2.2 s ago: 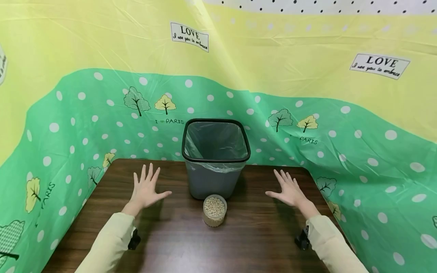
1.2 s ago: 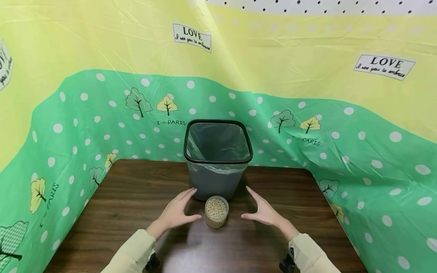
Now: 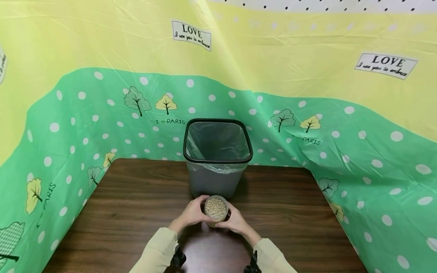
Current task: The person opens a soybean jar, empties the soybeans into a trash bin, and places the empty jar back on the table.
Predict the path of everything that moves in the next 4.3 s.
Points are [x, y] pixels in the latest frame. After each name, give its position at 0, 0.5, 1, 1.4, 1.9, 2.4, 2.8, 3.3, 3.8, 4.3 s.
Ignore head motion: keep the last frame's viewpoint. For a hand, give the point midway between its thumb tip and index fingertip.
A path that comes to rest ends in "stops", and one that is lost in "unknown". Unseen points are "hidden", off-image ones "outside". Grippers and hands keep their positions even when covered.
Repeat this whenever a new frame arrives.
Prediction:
clear plastic soybean jar: [216, 211] [216, 210] [220, 200] [221, 192] [220, 196] [220, 198] [222, 199] [221, 194] [223, 197] [223, 189]
round translucent jar lid: [216, 207] [216, 207] [219, 198] [218, 190] [217, 192] [216, 194] [217, 194] [217, 191] [219, 192] [219, 185]
left hand: [220, 210] [219, 209] [220, 200] [219, 193] [218, 193] [219, 195] [217, 195] [217, 194] [217, 193] [216, 189]
right hand: [223, 212] [223, 211] [228, 201] [228, 193] [227, 195] [225, 197] [227, 197] [227, 194] [229, 195] [229, 188]

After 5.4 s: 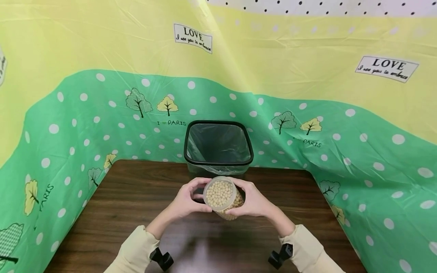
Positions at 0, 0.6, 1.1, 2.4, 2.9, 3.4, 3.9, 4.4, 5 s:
clear plastic soybean jar: [224, 197] [225, 196] [224, 192] [223, 193] [223, 189] [226, 190] [223, 196] [225, 195] [236, 194]
round translucent jar lid: [220, 193] [221, 191] [220, 187] [219, 190] [219, 186] [222, 186] [219, 194] [212, 186] [181, 192]
left hand: [219, 195] [218, 192] [218, 191] [219, 192] [219, 188] [218, 189] [219, 193] [212, 188] [182, 194]
right hand: [230, 196] [232, 194] [231, 191] [230, 194] [230, 189] [231, 191] [229, 198] [231, 196] [243, 195]

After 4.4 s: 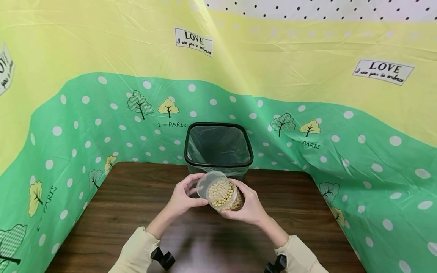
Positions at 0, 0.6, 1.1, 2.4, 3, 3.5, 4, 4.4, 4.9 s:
clear plastic soybean jar: [225, 196] [236, 195] [240, 196] [246, 197] [249, 197] [255, 184] [262, 152] [260, 139] [257, 138]
round translucent jar lid: [212, 187] [182, 192] [176, 209] [179, 216] stops
left hand: [213, 189] [182, 195] [178, 210] [182, 209] [194, 152] stops
right hand: [231, 197] [243, 196] [248, 197] [254, 198] [257, 197] [264, 184] [272, 151] [268, 139] [265, 137]

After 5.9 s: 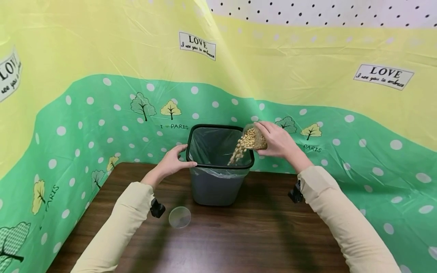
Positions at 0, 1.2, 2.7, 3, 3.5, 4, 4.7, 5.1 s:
clear plastic soybean jar: [255, 137] [251, 131] [242, 127] [242, 127] [240, 129] [241, 130] [254, 130] [262, 134]
right hand: [263, 138] [257, 132] [248, 128] [247, 126] [247, 129] [247, 128] [261, 131] [271, 135]

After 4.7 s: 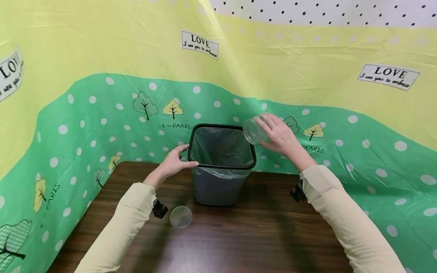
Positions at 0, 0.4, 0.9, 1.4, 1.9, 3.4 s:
clear plastic soybean jar: [256, 130] [265, 134] [276, 140] [281, 159] [276, 186] [270, 214]
right hand: [263, 131] [274, 135] [285, 141] [291, 159] [285, 184] [278, 215]

